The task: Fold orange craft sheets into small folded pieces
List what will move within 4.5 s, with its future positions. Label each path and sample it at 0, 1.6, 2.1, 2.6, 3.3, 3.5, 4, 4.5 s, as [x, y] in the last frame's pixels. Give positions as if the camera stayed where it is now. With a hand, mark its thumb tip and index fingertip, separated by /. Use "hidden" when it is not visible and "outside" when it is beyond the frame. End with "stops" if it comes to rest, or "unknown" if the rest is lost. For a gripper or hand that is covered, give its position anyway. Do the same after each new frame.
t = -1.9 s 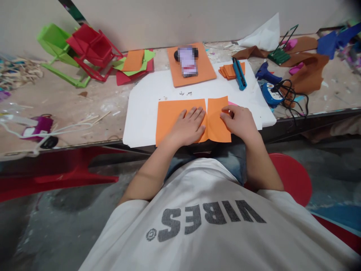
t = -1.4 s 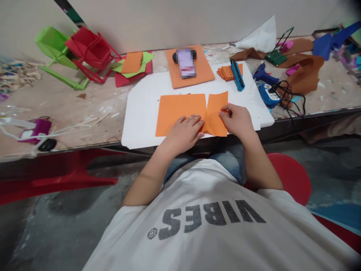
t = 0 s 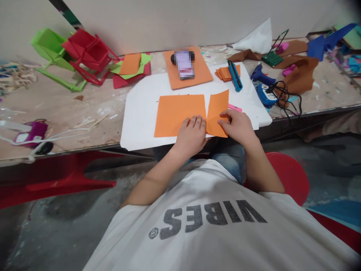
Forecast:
narrow orange craft strip: [217, 114] [198, 95] [124, 54] [130, 59] stops
large orange craft sheet: [180, 115] [180, 115] [182, 117] [183, 118] [180, 22] [184, 50] [185, 69] [177, 61]
left hand: [207, 135]/[203, 118] [190, 110]/[185, 99] [121, 64]/[115, 54] [131, 69]/[131, 67] [164, 46]/[156, 51] unknown
right hand: [219, 121]/[219, 116] [205, 116]/[203, 102] [187, 143]/[184, 127] [203, 128]/[198, 131] [211, 17]/[217, 3] [206, 42]/[209, 48] [199, 67]/[201, 65] [196, 63]/[198, 80]

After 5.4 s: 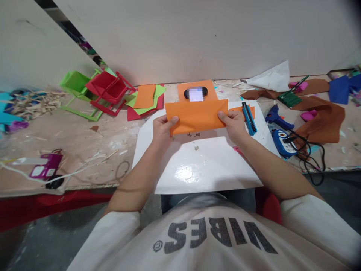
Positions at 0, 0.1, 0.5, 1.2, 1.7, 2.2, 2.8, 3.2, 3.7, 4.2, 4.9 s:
large orange craft sheet: [197, 117] [197, 114] [194, 112] [201, 116] [199, 122] [199, 135] [211, 130] [213, 136] [209, 141] [208, 148] [205, 148]
left hand: [181, 115]/[178, 116] [177, 113]/[175, 115] [163, 109]/[173, 105] [185, 123]/[173, 108] [185, 138]/[182, 138] [197, 148]/[197, 138] [214, 126]/[208, 120] [212, 129]/[209, 130] [208, 123]/[205, 127] [205, 122]/[203, 125] [201, 121]/[197, 131]
right hand: [216, 112]/[215, 117] [213, 114]/[214, 118] [210, 120]/[211, 119] [215, 111]/[221, 115] [211, 116]/[221, 114] [207, 123]/[216, 105] [216, 110]/[215, 108] [211, 115]/[213, 116] [208, 124]/[207, 122] [204, 128]/[205, 123] [202, 130]/[203, 126]

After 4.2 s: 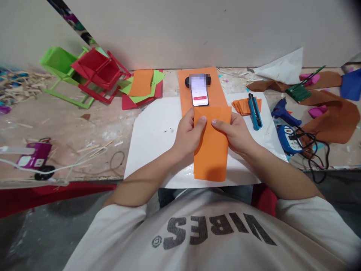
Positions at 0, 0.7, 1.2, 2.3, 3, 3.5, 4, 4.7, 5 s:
large orange craft sheet: [212, 143] [209, 143] [209, 142] [209, 142] [208, 142] [209, 142] [208, 142] [209, 136] [211, 132]
left hand: [210, 113]/[206, 117] [206, 112]/[199, 123] [206, 110]/[200, 121] [207, 107]/[196, 126] [208, 108]/[196, 126] [206, 108]/[197, 126] [205, 107]/[194, 126] [207, 108]/[202, 117] [210, 112]/[205, 121]
right hand: [209, 119]/[209, 115] [206, 122]/[205, 118] [205, 122]/[207, 118] [214, 112]/[215, 117] [214, 112]/[215, 118] [214, 112]/[214, 116] [216, 110]/[216, 117] [227, 98]/[228, 114] [230, 94]/[231, 110]

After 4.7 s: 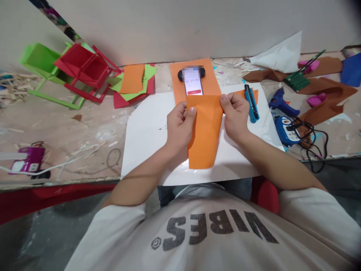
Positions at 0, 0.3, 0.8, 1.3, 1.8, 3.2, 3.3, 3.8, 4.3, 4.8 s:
large orange craft sheet: [204, 131] [206, 126] [204, 124] [204, 124] [208, 119] [200, 111] [199, 110] [193, 105] [201, 95] [200, 95]
left hand: [198, 101]/[195, 111] [203, 105]/[199, 116] [201, 102]/[196, 116] [202, 103]/[196, 117] [206, 105]/[201, 114] [193, 99]/[190, 113] [193, 98]/[190, 112] [185, 94]/[184, 107] [201, 104]/[193, 102] [202, 104]/[192, 103]
right hand: [220, 90]/[223, 107] [224, 85]/[226, 103] [219, 91]/[221, 107] [221, 88]/[223, 106] [225, 89]/[225, 106] [216, 97]/[219, 113] [215, 98]/[219, 113] [209, 102]/[216, 116] [217, 96]/[219, 111] [213, 97]/[215, 110]

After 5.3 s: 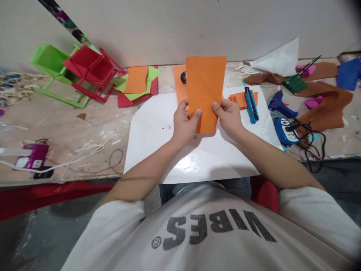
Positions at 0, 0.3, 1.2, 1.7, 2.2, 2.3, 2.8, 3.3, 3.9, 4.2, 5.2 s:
large orange craft sheet: [204, 94] [204, 95] [203, 96] [201, 92] [191, 86] [189, 83] [194, 88] [206, 91] [198, 105] [205, 111] [204, 123]
left hand: [205, 104]/[195, 103] [206, 105]/[196, 103] [203, 104]/[197, 104] [198, 104]/[195, 102] [189, 98]/[186, 97] [187, 96]/[184, 96] [193, 98]/[190, 95] [196, 97]/[194, 108] [199, 101]/[194, 104] [207, 106]/[202, 110] [199, 98]/[196, 112]
right hand: [212, 101]/[210, 109] [212, 101]/[209, 108] [218, 96]/[217, 110] [216, 98]/[217, 113] [208, 103]/[214, 116] [206, 104]/[212, 116] [211, 100]/[213, 110] [214, 94]/[218, 103] [205, 110]/[207, 109] [209, 102]/[208, 107] [211, 100]/[208, 113]

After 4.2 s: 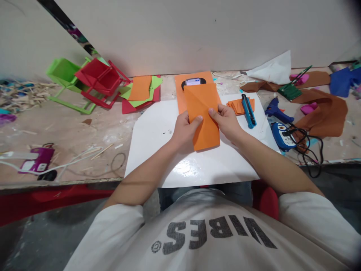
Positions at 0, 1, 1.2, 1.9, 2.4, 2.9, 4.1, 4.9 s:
large orange craft sheet: [204, 117] [203, 127] [204, 130] [215, 143] [212, 147] [211, 152] [199, 139] [199, 101]
left hand: [205, 112]/[201, 116] [198, 105]/[195, 118] [201, 108]/[198, 120] [203, 117]/[199, 121] [202, 121]/[199, 127] [203, 123]/[201, 126] [195, 121]/[196, 126] [187, 103]/[187, 105]
right hand: [207, 108]/[206, 113] [209, 107]/[207, 119] [212, 104]/[212, 114] [206, 107]/[213, 115] [200, 117]/[208, 124] [201, 124]/[206, 131] [203, 125]/[208, 133] [205, 108]/[210, 103]

